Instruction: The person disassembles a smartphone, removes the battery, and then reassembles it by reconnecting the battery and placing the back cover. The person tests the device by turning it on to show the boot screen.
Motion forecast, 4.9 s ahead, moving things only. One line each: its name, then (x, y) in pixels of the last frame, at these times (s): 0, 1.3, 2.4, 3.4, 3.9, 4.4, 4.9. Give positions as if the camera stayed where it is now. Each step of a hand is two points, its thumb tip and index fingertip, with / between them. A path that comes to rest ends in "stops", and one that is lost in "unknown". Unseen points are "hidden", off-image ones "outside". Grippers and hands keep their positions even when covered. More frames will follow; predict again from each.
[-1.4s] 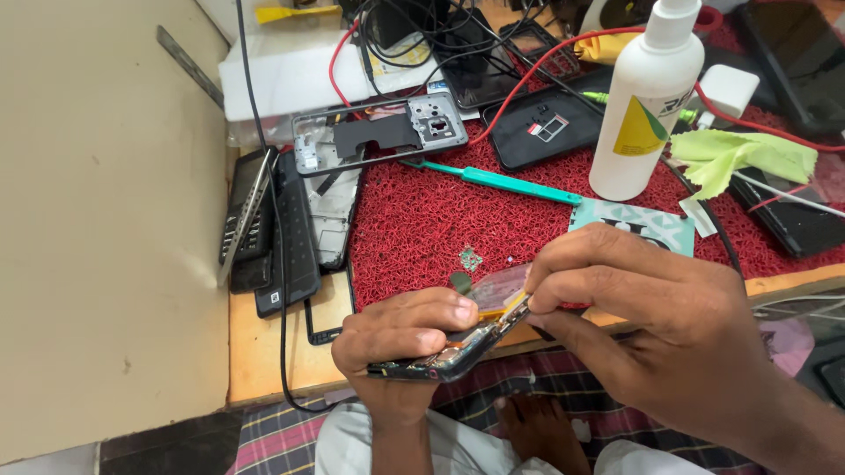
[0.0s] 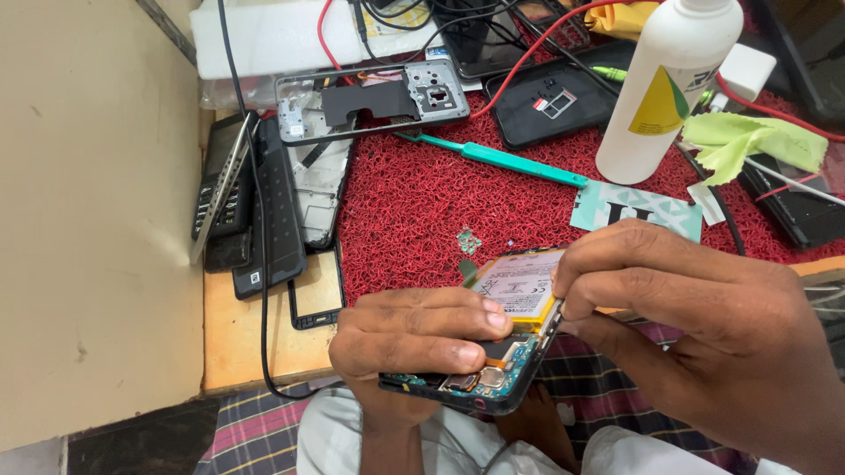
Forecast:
smartphone chassis with circuit board: (491, 332) (495, 329) (491, 327) (443, 272) (465, 258) (484, 235) (503, 218)
phone display panel with orange flex cable: hidden hidden hidden hidden (465, 258) (484, 235) (503, 218)
left hand: (478, 377)/(475, 353) (484, 371)/(478, 349) (481, 362)/(476, 343) (436, 305)/(392, 275) (402, 233)/(378, 185) (414, 268)/(439, 197) (434, 253)/(442, 190)
right hand: (571, 339)/(576, 312) (575, 333)/(571, 300) (567, 331)/(569, 293) (526, 290)/(511, 228) (538, 293)/(514, 278) (548, 286)/(528, 261) (553, 273)/(540, 249)

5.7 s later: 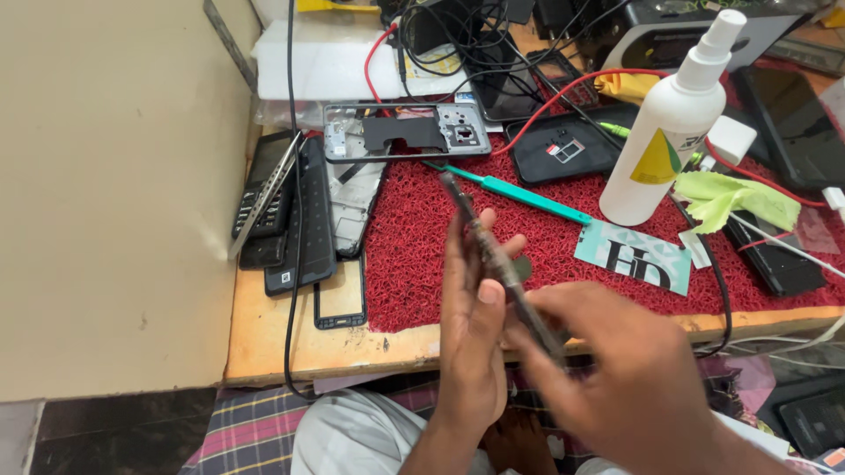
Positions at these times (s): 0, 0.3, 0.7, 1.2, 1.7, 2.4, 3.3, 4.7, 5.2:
smartphone chassis with circuit board: (502, 270) (484, 280) (517, 296) (523, 304) (529, 308) (526, 312) (531, 308) (490, 263) (484, 266)
yellow-edged phone battery: hidden (496, 302) (528, 321) (528, 334) (533, 339) (526, 341) (528, 337) (516, 280) (522, 274)
left hand: (484, 281)/(468, 215) (489, 288)/(505, 215) (528, 316)/(548, 274) (535, 328)/(563, 284) (549, 340)/(570, 281) (544, 345)/(569, 290) (549, 344)/(570, 289) (437, 275)/(504, 205) (439, 278)/(495, 221)
right hand: (519, 345)/(530, 305) (514, 357)/(512, 309) (566, 256)/(566, 234) (569, 287)/(564, 254) (567, 304)/(571, 273) (577, 290)/(580, 262) (575, 303)/(587, 271) (544, 245)/(552, 246) (561, 242)/(578, 240)

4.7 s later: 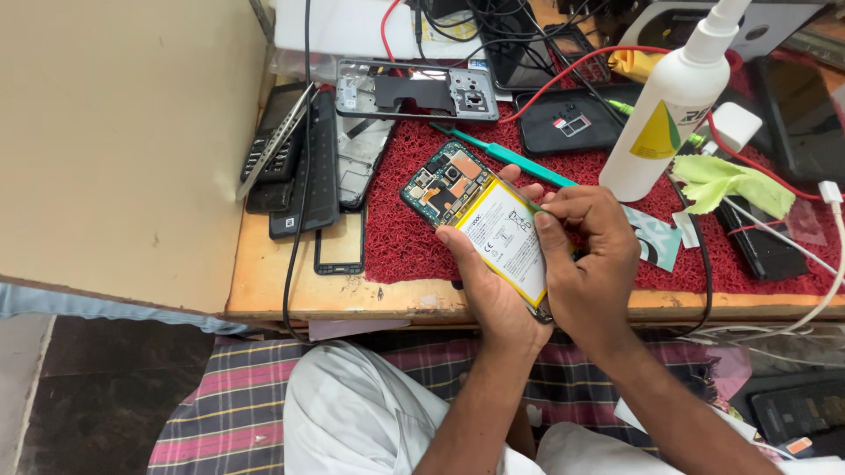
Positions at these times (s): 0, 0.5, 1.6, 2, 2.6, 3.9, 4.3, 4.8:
smartphone chassis with circuit board: (486, 227) (481, 231) (503, 237) (466, 237) (473, 223) (471, 212) stops
yellow-edged phone battery: (508, 240) (514, 234) outside outside (806, 109) stops
left hand: (434, 233)/(506, 172) (436, 239)/(496, 189) (499, 245)/(513, 178) (450, 244)/(476, 179) (400, 220)/(463, 167) (411, 220)/(491, 171) (416, 219)/(499, 179) (419, 219)/(509, 182)
right hand: (540, 214)/(548, 216) (556, 211)/(573, 209) outside outside (631, 244)/(636, 205) (489, 256)/(494, 260) (466, 256)/(489, 246) (479, 239)/(490, 243)

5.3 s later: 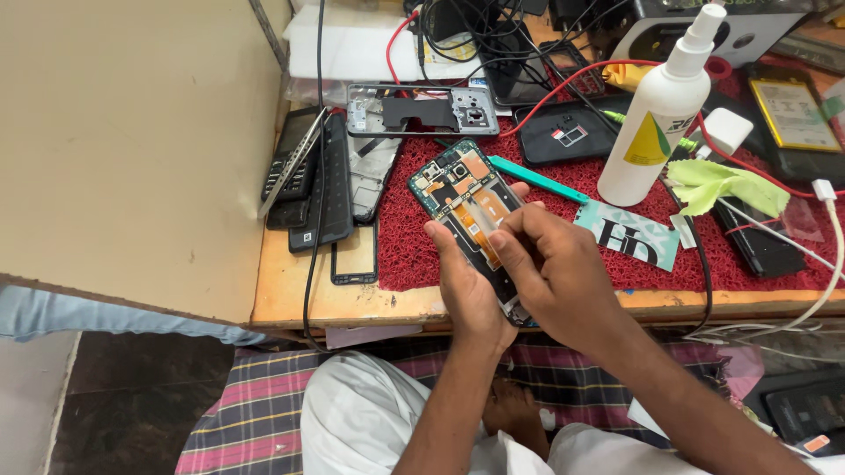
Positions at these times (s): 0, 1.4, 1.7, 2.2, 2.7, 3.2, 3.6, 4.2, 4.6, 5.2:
smartphone chassis with circuit board: (478, 224) (483, 223) (486, 219) (487, 226) (496, 220) (508, 221) (511, 228) (523, 229) (526, 228) (530, 230)
left hand: (424, 227)/(486, 181) (430, 227)/(491, 183) (435, 226)/(497, 184) (436, 225)/(495, 183) (533, 237)/(508, 186) (545, 235)/(527, 209) (548, 242)/(528, 207) (554, 246)/(544, 227) (554, 245)/(547, 225) (552, 255)/(546, 228)
right hand: (498, 235)/(508, 246) (504, 283)/(512, 270) (506, 284)/(513, 277) (516, 255)/(510, 240) (541, 253)/(544, 209) (494, 220)/(497, 197) (502, 216)/(494, 196) (514, 210)/(515, 195) (522, 214)/(516, 200) (513, 214)/(523, 195)

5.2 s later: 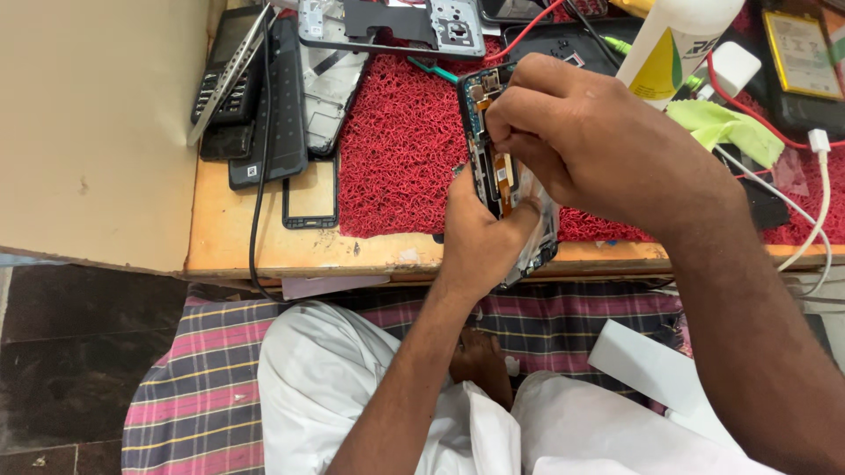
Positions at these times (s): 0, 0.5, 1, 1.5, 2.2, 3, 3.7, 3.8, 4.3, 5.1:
smartphone chassis with circuit board: (510, 174) (511, 168) (509, 168) (506, 167) (502, 163) (494, 152) (476, 129) (479, 124) (480, 99) (487, 140)
phone display panel with orange flex cable: hidden hidden hidden hidden hidden (469, 172) (465, 170) (464, 170) (462, 169) (455, 184)
left hand: (531, 201)/(527, 172) (534, 199)/(530, 174) (534, 201)/(531, 164) (439, 152)/(506, 132) (443, 144)/(512, 143) (439, 143)/(508, 111) (417, 154)/(489, 116) (416, 155)/(483, 117) (416, 155)/(487, 122) (401, 151)/(467, 114)
right hand: (495, 152)/(507, 130) (519, 151)/(512, 121) (524, 172)/(534, 160) (519, 208)/(515, 169) (515, 226)/(502, 192) (484, 257)/(570, 131) (486, 224)/(559, 110) (484, 221)/(560, 112) (489, 212)/(588, 104) (500, 241)/(570, 140)

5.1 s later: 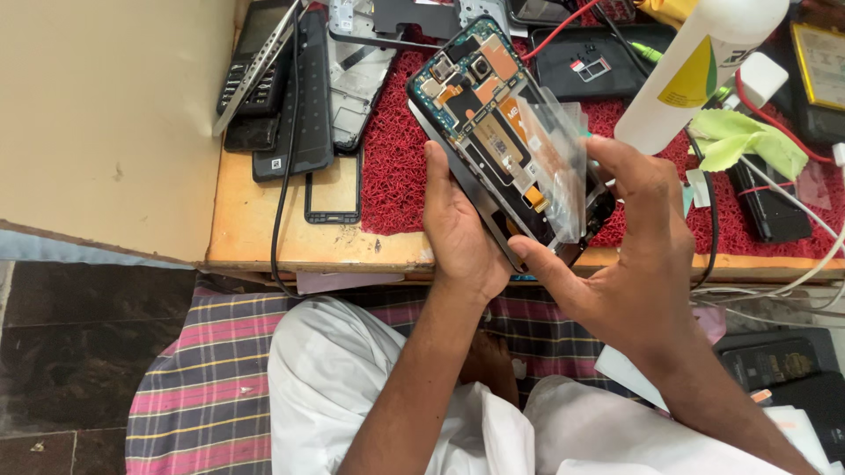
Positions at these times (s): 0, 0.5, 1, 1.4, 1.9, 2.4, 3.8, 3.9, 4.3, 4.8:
smartphone chassis with circuit board: (512, 142) (524, 130) (651, 94) (600, 157) (543, 225) (626, 177) (406, 182) (414, 182) (452, 191) (501, 230)
phone display panel with orange flex cable: (475, 185) (473, 176) (463, 154) (457, 142) (420, 86) (444, 142) (483, 151) stops
teal toothbrush: (572, 128) (572, 128) (572, 128) (572, 128) (572, 128) (572, 128) (537, 104) (586, 116) (543, 281) (533, 218)
grey phone midframe with black patch: (409, 18) (409, 18) (409, 18) (409, 18) (409, 18) (409, 18) (419, 35) (421, 37) (424, 31) (424, 31)
left hand: (422, 150)/(489, 115) (477, 174)/(516, 157) (444, 117)/(469, 91) (437, 87)/(444, 76) (446, 106)/(348, 59) (438, 133)/(379, 77) (267, 136)/(406, 68) (278, 136)/(418, 74) (345, 90)/(499, 87) (421, 120)/(562, 158)
right hand: (519, 243)/(598, 146) (531, 245)/(625, 148) (686, 224)/(742, 115) (733, 206)/(601, 175) (675, 270)/(545, 233) (733, 222)/(601, 195) (578, 142)/(578, 122) (627, 155)/(630, 139) (604, 266)/(548, 251) (612, 244)/(562, 213)

